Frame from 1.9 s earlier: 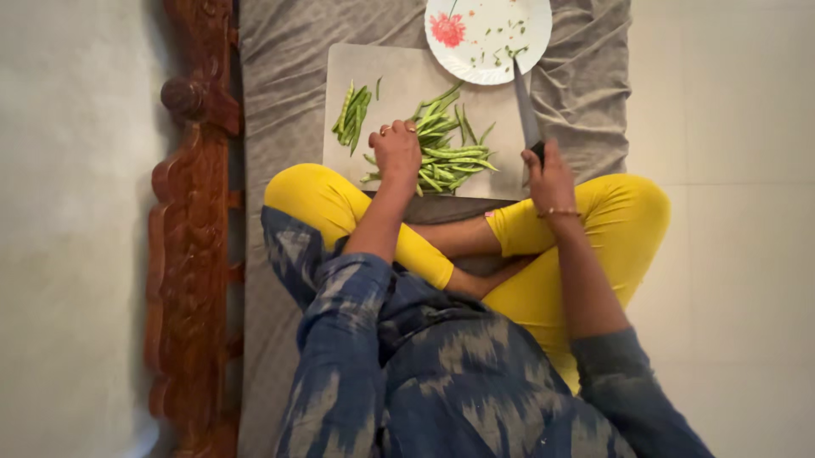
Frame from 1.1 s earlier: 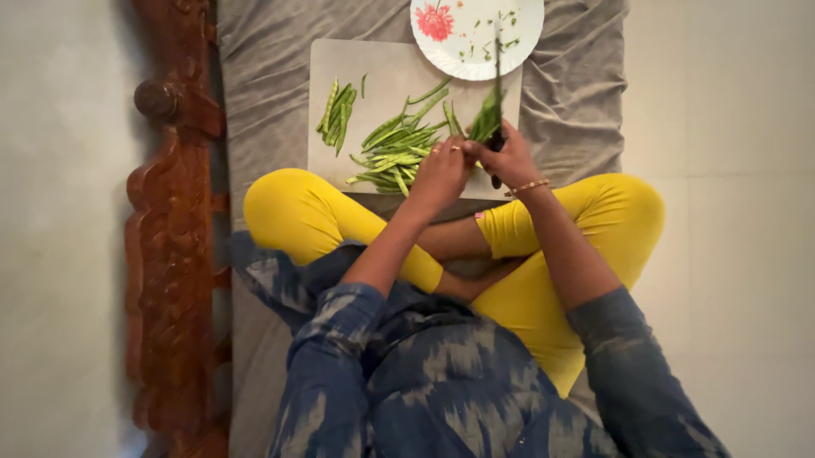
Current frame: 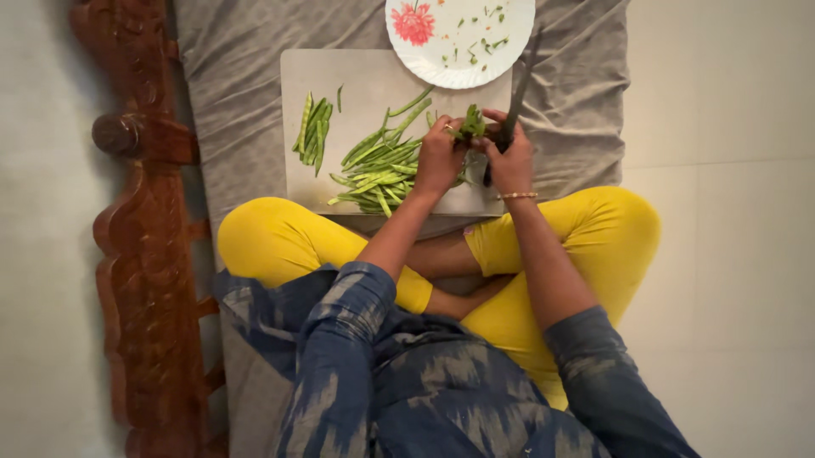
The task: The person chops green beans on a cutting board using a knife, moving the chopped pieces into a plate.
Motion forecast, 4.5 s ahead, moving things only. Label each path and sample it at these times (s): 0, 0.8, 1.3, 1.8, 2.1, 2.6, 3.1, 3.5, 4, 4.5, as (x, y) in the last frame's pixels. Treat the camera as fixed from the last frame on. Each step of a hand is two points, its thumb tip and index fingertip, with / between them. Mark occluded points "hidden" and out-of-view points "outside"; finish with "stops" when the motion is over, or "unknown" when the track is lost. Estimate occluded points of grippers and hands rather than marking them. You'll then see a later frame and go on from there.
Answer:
black-handled kitchen knife: (514, 107) (527, 116) (510, 102) (506, 105) (496, 104) (515, 93) (483, 127) (477, 178) (500, 157) (500, 158)
bunch of green beans: (471, 125) (494, 137) (491, 139) (492, 138) (487, 135) (480, 126) (445, 138) (418, 154) (429, 161) (429, 162)
left hand: (466, 140)/(470, 120) (465, 144)/(485, 121) (464, 151)/(484, 123) (460, 150)/(480, 126) (466, 151)/(477, 126) (469, 146)/(466, 129) (467, 166)/(467, 156) (447, 162)/(453, 162) stops
right hand: (482, 141)/(486, 114) (491, 142)/(498, 124) (487, 146)/(495, 124) (484, 145)/(494, 127) (486, 145)/(497, 122) (479, 136)/(496, 125) (466, 152)/(476, 150) (452, 178)/(454, 166) (466, 190)/(473, 165) (465, 194)/(481, 169)

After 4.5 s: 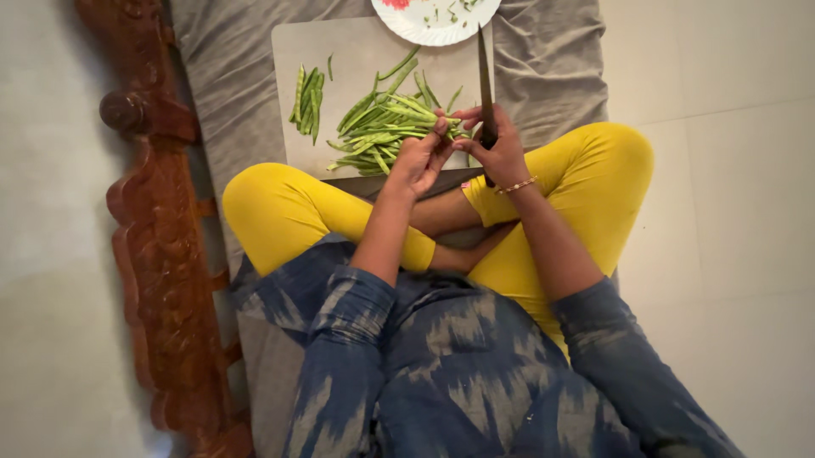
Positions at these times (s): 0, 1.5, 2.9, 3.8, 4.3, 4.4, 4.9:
black-handled kitchen knife: (486, 104) (488, 105) (489, 75) outside outside outside outside
bunch of green beans: (418, 117) (424, 126) (410, 89) outside outside outside outside
left hand: (439, 121)/(446, 118) (454, 131)/(458, 122) (443, 92)/(446, 87) outside outside stops
right hand: (455, 145)/(468, 117) (462, 136)/(472, 110) (460, 100)/(463, 90) outside (419, 8)/outside (420, 3)/outside outside

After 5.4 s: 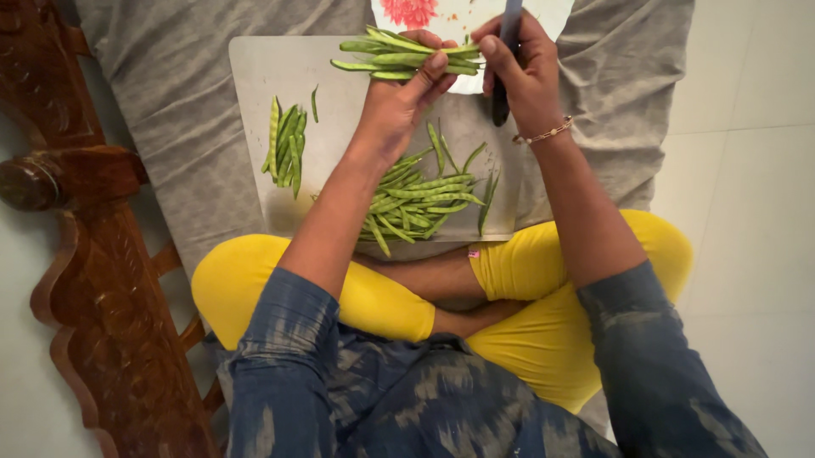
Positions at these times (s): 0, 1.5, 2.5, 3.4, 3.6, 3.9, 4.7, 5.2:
black-handled kitchen knife: (508, 33) (482, 38) (461, 21) (520, 11) (489, 27) (480, 26) (493, 30) (472, 34)
left hand: (438, 59)/(434, 45) (444, 59)/(448, 49) (438, 34)/(440, 22) (426, 40)/(428, 28) (430, 40)/(431, 28) (436, 43)/(433, 32) (441, 55)/(438, 43) (438, 61)/(434, 48)
right hand: (487, 39)/(485, 36) (468, 68)/(460, 43) (460, 44)/(468, 69) (488, 30)/(516, 14) (463, 63)/(482, 44) (465, 77)/(481, 55) (482, 58)/(502, 52) (473, 66)/(464, 61)

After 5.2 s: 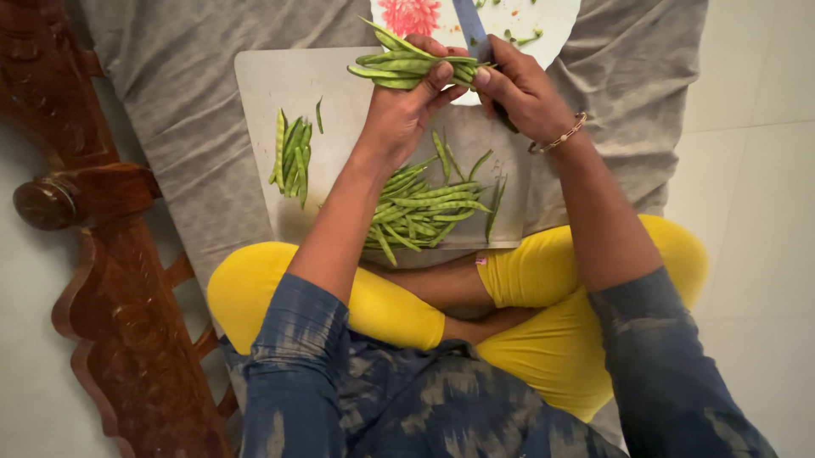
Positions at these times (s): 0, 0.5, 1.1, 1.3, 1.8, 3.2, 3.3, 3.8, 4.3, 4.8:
black-handled kitchen knife: (476, 41) (475, 42) (479, 47) (475, 50) (496, 49) (472, 102) (469, 103) (463, 104) (500, 123) (476, 211)
bunch of green beans: (413, 65) (415, 65) (410, 65) (412, 66) (316, 34) (434, 108) (434, 106) (433, 114) (460, 122) (449, 192)
left hand: (443, 69)/(438, 55) (449, 72)/(444, 58) (445, 70)/(441, 56) (447, 70)/(442, 58) (349, 24)/(340, 10) (427, 89)/(438, 58) (429, 84)/(433, 61) (428, 86)/(434, 62) (429, 146)/(421, 90) (456, 197)/(456, 184)
right hand: (478, 73)/(469, 68) (492, 48)/(481, 81) (486, 59)/(459, 69) (483, 58)/(474, 92) (508, 61)/(493, 94) (435, 115)/(450, 79) (434, 117)/(447, 78) (438, 141)/(433, 63) (474, 158)/(485, 127) (454, 233)/(468, 201)

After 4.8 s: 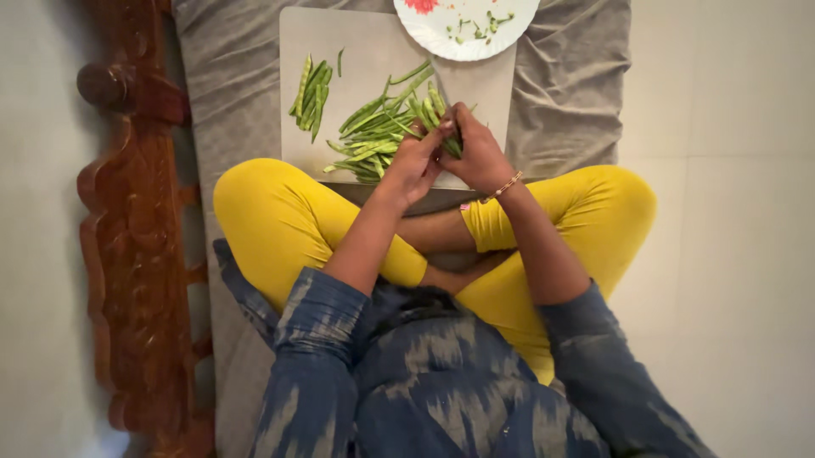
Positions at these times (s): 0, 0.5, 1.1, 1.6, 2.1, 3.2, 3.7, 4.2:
black-handled kitchen knife: (456, 132) (506, 101) (532, 18) (523, 14) (517, 17) (485, 37) (444, 7) (436, 8)
bunch of green beans: (436, 120) (411, 100) (465, 60) (469, 68) (473, 62) (368, 20) (388, 25) (389, 25)
left hand: (441, 127)/(442, 122) (426, 92)/(424, 88) (488, 58)/(471, 65) (486, 69)/(474, 57) (488, 61)/(475, 52) (375, 1)/(398, 23) outside/(396, 25) outside/(399, 26)
right hand: (437, 154)/(450, 121) (473, 106)/(505, 57) (503, 45)/(519, 26) (495, 41)/(510, 22) (491, 46)/(506, 26) (486, 63)/(491, 48) (421, 51)/(431, 25) (408, 62)/(423, 24)

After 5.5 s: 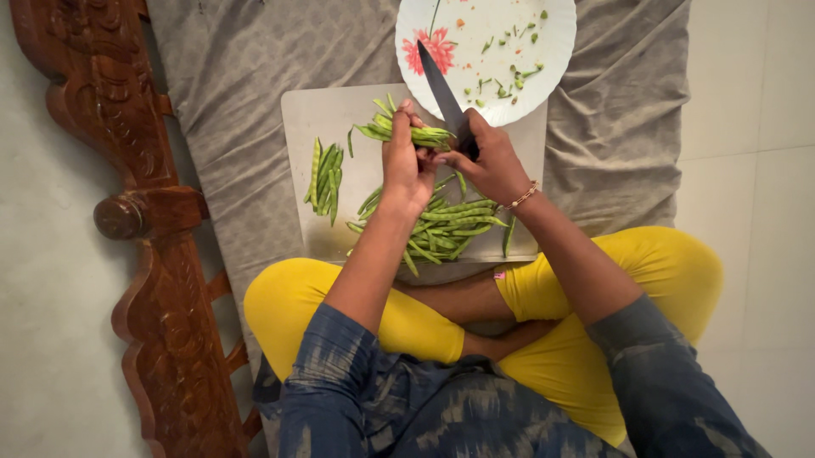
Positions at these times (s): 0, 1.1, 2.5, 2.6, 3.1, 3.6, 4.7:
black-handled kitchen knife: (448, 107) (442, 128) (460, 65) (462, 64) (466, 92) (480, 56) (443, 99)
bunch of green beans: (405, 131) (409, 129) (414, 81) (415, 79) (459, 50) (420, 43) (394, 104)
left hand: (403, 105)/(414, 125) (417, 112)/(425, 132) (429, 66)/(447, 87) (430, 65)/(448, 83) (470, 42)/(454, 39) (438, 25)/(433, 43) (402, 83)/(417, 109)
right hand: (440, 157)/(465, 128) (430, 174)/(457, 134) (454, 93)/(475, 107) (457, 90)/(472, 107) (476, 79)/(471, 121) (488, 68)/(477, 115) (430, 141)/(465, 127)

